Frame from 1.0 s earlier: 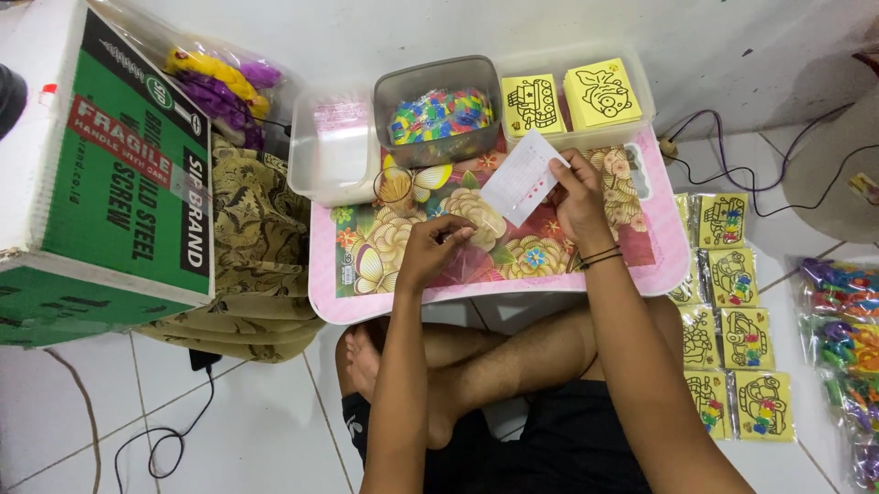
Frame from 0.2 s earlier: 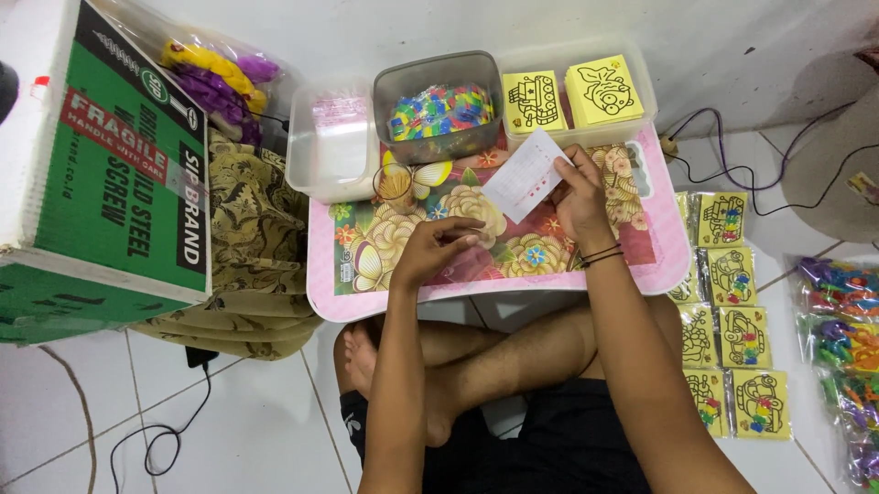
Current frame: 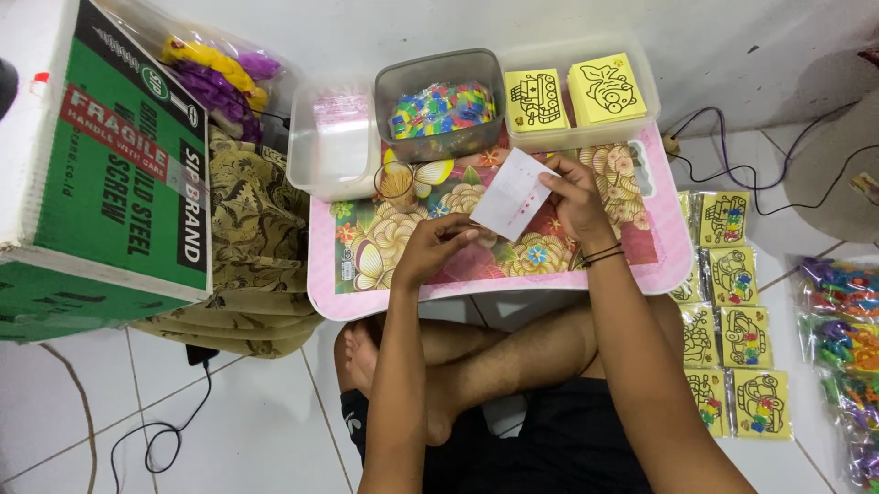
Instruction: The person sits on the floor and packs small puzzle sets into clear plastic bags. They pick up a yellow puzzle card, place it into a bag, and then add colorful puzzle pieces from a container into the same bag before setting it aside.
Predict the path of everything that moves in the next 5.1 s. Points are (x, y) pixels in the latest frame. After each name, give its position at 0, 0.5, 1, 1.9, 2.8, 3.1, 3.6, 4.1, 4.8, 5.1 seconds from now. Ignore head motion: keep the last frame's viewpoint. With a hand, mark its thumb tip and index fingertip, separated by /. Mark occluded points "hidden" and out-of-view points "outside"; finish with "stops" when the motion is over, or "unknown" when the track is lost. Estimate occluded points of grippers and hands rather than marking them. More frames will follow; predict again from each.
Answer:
yellow fish puzzle card: (515, 193) (510, 201) (526, 172) (538, 172) (540, 170) (528, 178) (504, 195) (490, 196) (482, 200) (479, 203)
clear plastic bag: (474, 252) (475, 249) (462, 225) (469, 212) (472, 207) (475, 209) (489, 206) stops
left hand: (480, 236)/(484, 226) (476, 235)/(481, 232) (455, 220)/(471, 209) (449, 222)/(453, 219) (440, 207)/(436, 179) (446, 211)/(453, 191) (458, 216)/(459, 202) (453, 216)/(450, 198) stops
right hand: (542, 176)/(546, 177) (527, 197)/(528, 143) (542, 172)/(554, 137) (559, 173)/(563, 175) (556, 162)/(583, 148) (550, 163)/(560, 149) (539, 169)/(536, 161) (542, 170)/(537, 164) (523, 186)/(523, 173) (524, 187)/(522, 176)

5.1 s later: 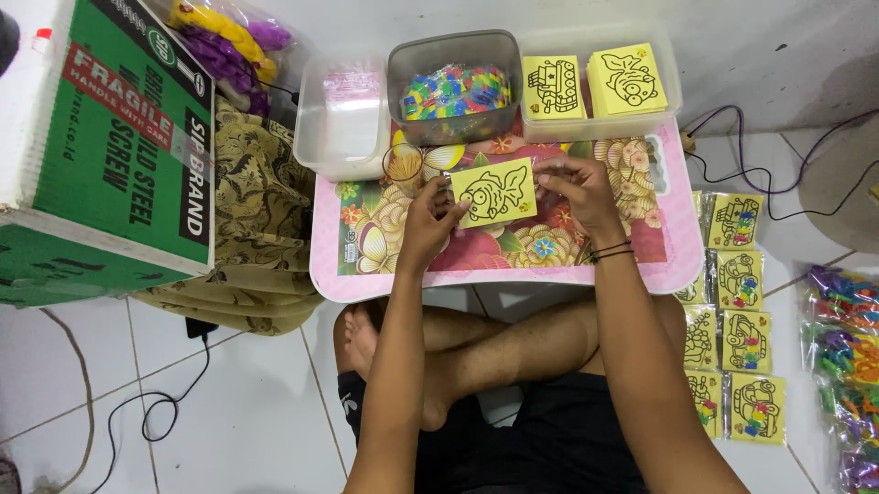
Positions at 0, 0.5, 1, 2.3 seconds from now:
right hand: (540, 179)/(539, 168) (535, 182)/(531, 176) (580, 154)/(567, 156) (439, 86)/(435, 80)

